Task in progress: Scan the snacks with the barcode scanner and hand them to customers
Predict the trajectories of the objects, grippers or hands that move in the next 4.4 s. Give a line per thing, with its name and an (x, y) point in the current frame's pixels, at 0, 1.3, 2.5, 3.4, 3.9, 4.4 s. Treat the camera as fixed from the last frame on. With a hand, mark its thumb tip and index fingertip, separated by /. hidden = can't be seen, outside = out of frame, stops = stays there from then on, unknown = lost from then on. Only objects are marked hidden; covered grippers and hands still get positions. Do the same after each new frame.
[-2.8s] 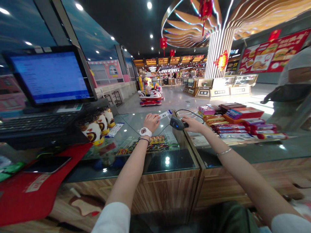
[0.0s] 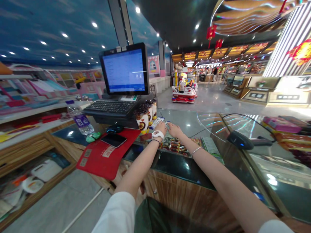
left hand: (166, 128)/(165, 127) (158, 131)/(159, 131) (213, 140)/(216, 132) outside outside outside

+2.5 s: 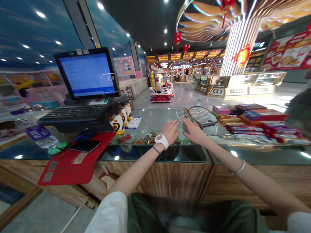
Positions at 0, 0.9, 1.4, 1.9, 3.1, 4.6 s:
slim white and blue snack packet: hidden (247, 137) (247, 137) (244, 134) (214, 117) (184, 113)
left hand: (178, 130)/(179, 124) (237, 137)/(242, 132) (239, 136)/(243, 130) (238, 134)/(237, 132) (207, 120)/(210, 115) (174, 117)/(178, 114)
right hand: (184, 132)/(180, 119) (250, 139)/(249, 128) (255, 138)/(256, 126) (255, 138)/(248, 131) (218, 121)/(217, 116) (206, 122)/(198, 115)

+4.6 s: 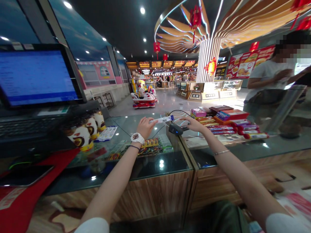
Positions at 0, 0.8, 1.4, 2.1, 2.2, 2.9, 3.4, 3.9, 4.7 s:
black handheld barcode scanner: (177, 129) (177, 122) (174, 123) (174, 124) (174, 124) (179, 128) (180, 132) stops
slim white and blue snack packet: (164, 120) (159, 118) (155, 120) (156, 120) (156, 120) (157, 120) (151, 120) (125, 121) (109, 134)
left hand: (154, 124)/(157, 121) (150, 124)/(154, 120) (147, 125)/(151, 121) (148, 125)/(152, 122) (148, 125)/(152, 122) (148, 126)/(152, 122) (144, 127)/(146, 123) (121, 132)/(121, 130) (104, 137)/(105, 137)
right hand: (186, 126)/(178, 120) (181, 127)/(177, 121) (177, 129)/(175, 123) (176, 130)/(175, 125) (176, 130)/(175, 125) (184, 131)/(177, 128) (186, 132)/(177, 129) (140, 132)/(130, 126) (116, 142)/(108, 136)

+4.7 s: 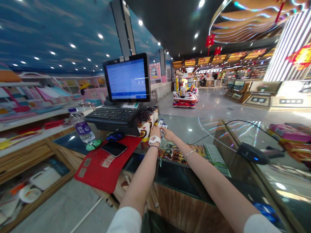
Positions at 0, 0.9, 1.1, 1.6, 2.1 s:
left hand: (158, 129)/(158, 129) (160, 135)/(161, 133) (161, 135)/(161, 130) (186, 136)/(185, 126) (254, 159)/(254, 143)

